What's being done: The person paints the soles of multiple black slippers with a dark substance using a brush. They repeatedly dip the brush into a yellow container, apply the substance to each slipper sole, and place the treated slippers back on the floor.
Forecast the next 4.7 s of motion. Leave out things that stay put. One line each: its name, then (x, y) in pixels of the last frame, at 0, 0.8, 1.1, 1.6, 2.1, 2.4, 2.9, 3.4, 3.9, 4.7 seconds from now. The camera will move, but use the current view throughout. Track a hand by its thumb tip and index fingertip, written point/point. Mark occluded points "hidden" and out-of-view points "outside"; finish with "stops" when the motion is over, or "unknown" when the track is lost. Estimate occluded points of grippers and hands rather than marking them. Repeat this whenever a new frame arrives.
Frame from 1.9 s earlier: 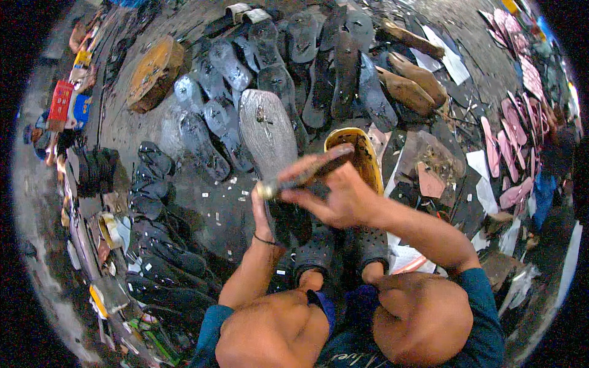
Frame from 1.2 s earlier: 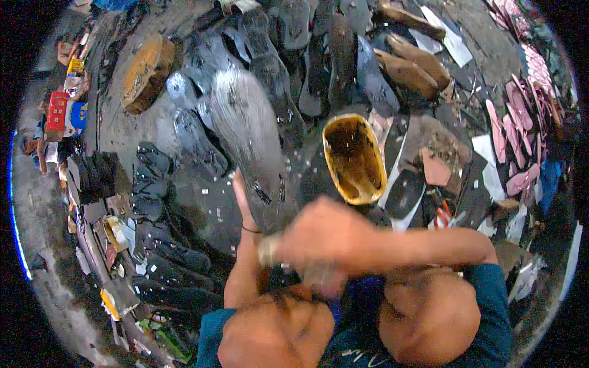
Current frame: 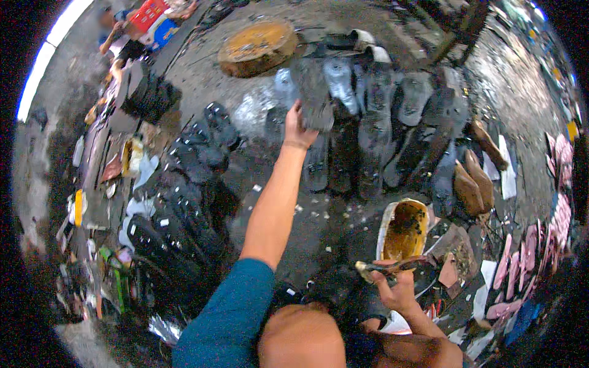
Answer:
wooden-handled glue brush: (391, 268) (432, 255) (404, 229) (411, 284) (370, 255) (424, 207) (424, 202) (410, 227) (415, 283) (388, 250)
black slipper: hidden (235, 110) (310, 247) (327, 242) (345, 245) (335, 246) (331, 248) (281, 249) (294, 242) (323, 183)
left hand: (298, 100)/(312, 97) (233, 137)/(234, 128) (282, 292)/(283, 271) (334, 263)/(332, 235) (334, 208)/(356, 209) (324, 213)/(349, 207) (315, 217)/(344, 212) (256, 240)/(274, 238) (269, 252)/(281, 247) (300, 190)/(334, 186)
right hand: (374, 277)/(376, 268) (428, 251)/(435, 246) (403, 230)/(413, 228) (404, 294)/(405, 288) (364, 262)/(359, 252) (399, 222)/(405, 208) (403, 212)/(408, 198) (397, 229)/(399, 223) (404, 296)/(402, 287) (358, 266)/(365, 248)

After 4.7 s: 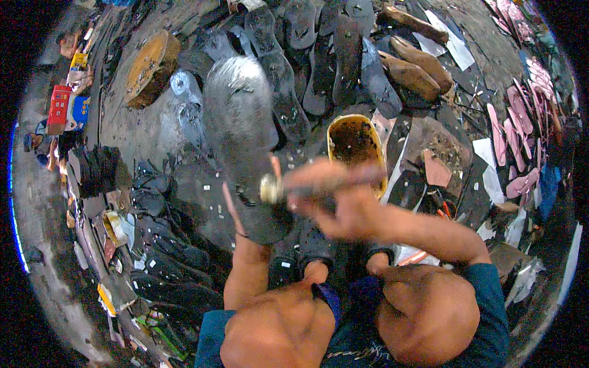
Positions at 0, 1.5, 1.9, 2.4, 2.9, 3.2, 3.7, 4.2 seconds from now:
wooden-handled glue brush: (320, 184) (386, 174) (375, 154) (401, 180) (375, 130) (310, 152) (337, 93) (306, 241)
black slipper: (245, 147) (245, 33) stops
black slipper: hidden hidden (146, 190) (305, 214) (290, 200) (303, 209) (296, 199) (254, 195)
left hand: (224, 166)/(248, 146) (225, 119)/(216, 115) (161, 204)/(153, 208) (306, 249)/(299, 228) (267, 171)/(288, 159) (268, 170)/(299, 155) (263, 172)/(296, 155) (218, 191)/(235, 173)
right hand: (297, 216)/(287, 195) (367, 183)/(368, 173) (369, 161)/(370, 150) (391, 186)/(406, 181) (355, 141)/(347, 128) (304, 162)/(299, 149) (321, 118)/(325, 107) (308, 251)/(298, 240)

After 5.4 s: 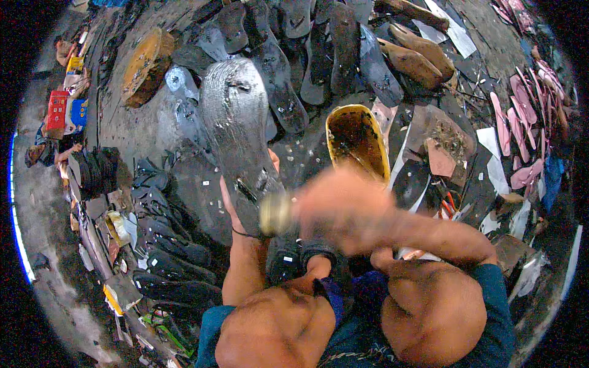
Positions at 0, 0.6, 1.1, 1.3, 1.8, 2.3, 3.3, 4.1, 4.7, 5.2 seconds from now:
wooden-handled glue brush: (318, 219) (314, 282) (338, 192) (388, 161) (418, 165) (409, 147) (412, 156) stops
black slipper: (241, 143) (274, 132) (237, 111) (235, 105) stops
black slipper: hidden hidden hidden hidden hidden hidden (290, 169) (257, 198) (305, 160) (295, 200)
left hand: (220, 159)/(240, 141) (251, 143)/(283, 137) (229, 126)/(243, 115) (218, 125)/(232, 117) (225, 209)/(209, 201) (189, 277)/(164, 277) (274, 209)/(282, 160) (209, 137)/(214, 134) (295, 198)/(284, 179) (311, 220)/(302, 198)
right hand: (313, 215)/(287, 196) (312, 268)/(284, 259) (324, 207)/(322, 194) (373, 170)/(371, 160) (415, 148)/(410, 150) (403, 152)/(406, 152) (306, 124)/(302, 101) (283, 214)/(240, 201) (316, 164)/(327, 135) (394, 151)/(396, 148)

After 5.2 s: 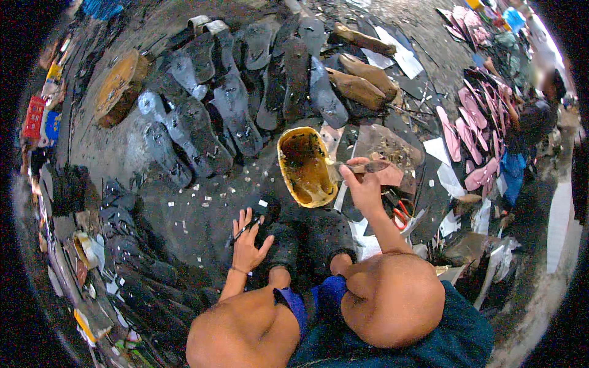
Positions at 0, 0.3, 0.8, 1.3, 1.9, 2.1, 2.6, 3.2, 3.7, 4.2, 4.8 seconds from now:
wooden-handled glue brush: (361, 168) (322, 156) (349, 119) (297, 95) (303, 97) (267, 231) (345, 194) (264, 220) (249, 171) (273, 248) (365, 200)
black slipper: (255, 219) (255, 212) (245, 191) (241, 196) (238, 197) (221, 195) (227, 226) (211, 154) (236, 162) (206, 163) (152, 166)
left hand: (271, 237)/(261, 217) (273, 224)/(262, 198) (221, 173)/(237, 166) (207, 184)/(242, 165) (207, 184)/(240, 162) (187, 194)/(201, 182) (215, 241)/(236, 233) (196, 180)/(224, 166) (217, 181)/(236, 170) (192, 169)/(206, 158) (288, 179)/(279, 167)
right hand: (342, 166)/(344, 164) (313, 162)/(321, 153) (338, 130)/(330, 120) (275, 124)/(271, 112) (285, 115)/(287, 103) (272, 249)/(262, 242) (340, 202)/(351, 189) (269, 231)/(243, 216) (245, 188)/(219, 163) (276, 256)/(256, 247) (361, 201)/(356, 202)

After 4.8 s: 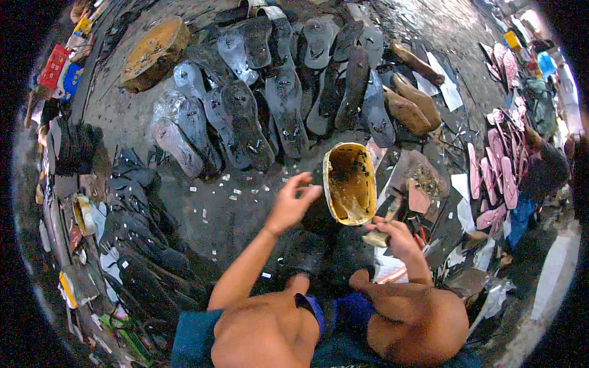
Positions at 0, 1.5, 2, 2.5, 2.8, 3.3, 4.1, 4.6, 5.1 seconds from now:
wooden-handled glue brush: (385, 224) (377, 193) (326, 179) (315, 200) (351, 120) (337, 181) (308, 160) (295, 274) (297, 216)
black slipper: hidden (277, 222) (282, 211) (258, 208) (269, 214) (230, 235) (269, 171) (229, 160) (274, 161)
left hand: (316, 190)/(306, 175) (289, 243)/(283, 218) (260, 180)/(283, 170) (234, 188)/(261, 174) (247, 191)/(280, 176) (208, 222)/(228, 210) (253, 181)/(280, 176) (219, 172)/(246, 166) (244, 184)/(267, 180)
right hand: (381, 224)/(374, 224) (366, 209)/(376, 195) (312, 193)/(304, 173) (303, 212)/(298, 196) (325, 132)/(326, 118) (324, 191)/(323, 178) (296, 174)/(295, 158) (304, 281)/(278, 268) (291, 223)/(270, 201)

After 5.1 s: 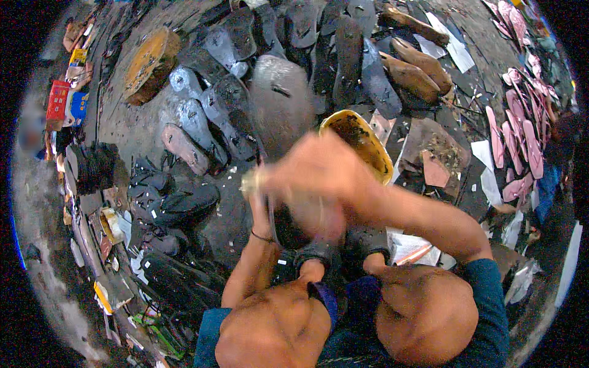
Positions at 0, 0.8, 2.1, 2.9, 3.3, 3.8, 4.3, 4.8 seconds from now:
wooden-handled glue brush: (294, 198) (400, 178) (348, 167) (320, 105) (318, 151) (393, 135) (306, 153) (306, 251)
black slipper: (285, 143) (289, 21) stops
black slipper: hidden hidden (285, 213) (299, 205) (266, 195) (275, 213) (279, 149) (241, 139)
left hand: (256, 170)/(280, 163) (251, 91)/(245, 80) (265, 190)/(275, 173) (271, 181)/(298, 167) (234, 185)/(255, 164) (252, 231)/(272, 219) (263, 167)/(292, 153) (233, 159)/(258, 145)
right hand: (292, 205)/(262, 184) (377, 190)/(379, 179) (330, 188)/(327, 168) (310, 134)/(309, 115) (305, 169)/(301, 156) (378, 141)/(379, 138) (295, 171)/(287, 154) (309, 258)/(282, 249)

